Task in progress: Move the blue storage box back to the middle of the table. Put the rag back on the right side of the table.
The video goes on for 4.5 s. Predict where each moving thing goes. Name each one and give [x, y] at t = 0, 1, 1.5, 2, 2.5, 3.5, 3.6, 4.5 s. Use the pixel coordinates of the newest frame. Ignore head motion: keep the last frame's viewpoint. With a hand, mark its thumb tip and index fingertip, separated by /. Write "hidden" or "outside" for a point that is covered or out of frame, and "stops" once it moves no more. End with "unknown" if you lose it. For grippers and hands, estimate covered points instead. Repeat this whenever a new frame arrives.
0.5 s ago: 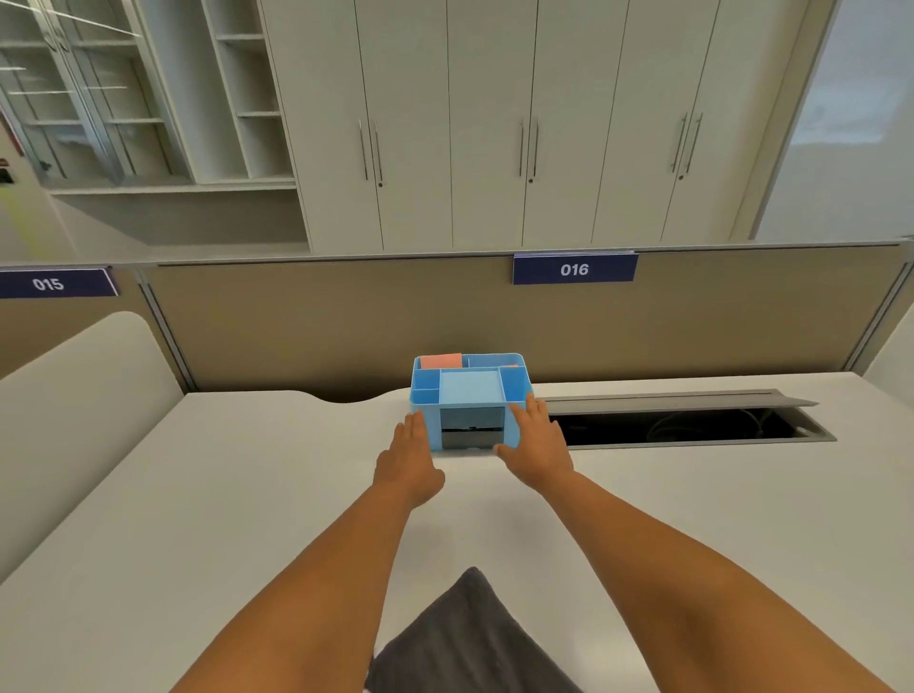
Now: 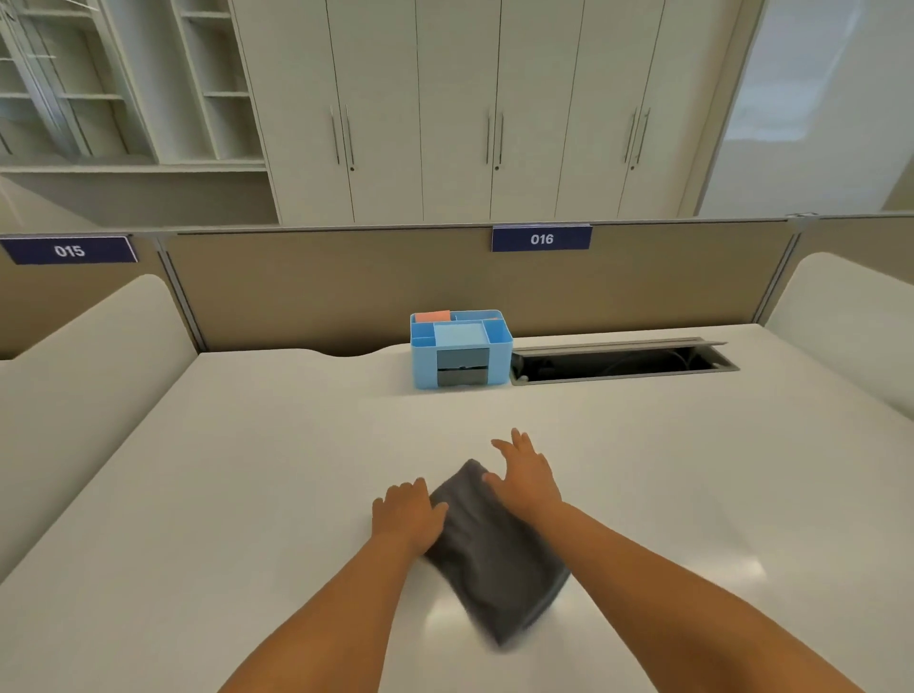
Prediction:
dark gray rag: [493, 552] [499, 536] [497, 477] [502, 438] [556, 465] [846, 412] [809, 402] [783, 398]
left hand: [442, 499]/[421, 487] [452, 524]/[441, 505] [497, 453]/[500, 431] [487, 451]/[473, 453] [520, 441]/[505, 435] [759, 408]/[735, 387] [752, 405]/[731, 384] [737, 393]/[718, 370]
right hand: [484, 469]/[493, 436] [488, 585]/[496, 538] [510, 467]/[517, 441] [481, 397]/[492, 395] [576, 419]/[596, 416] [862, 355]/[868, 361] [839, 343]/[848, 353] [819, 369]/[819, 346]

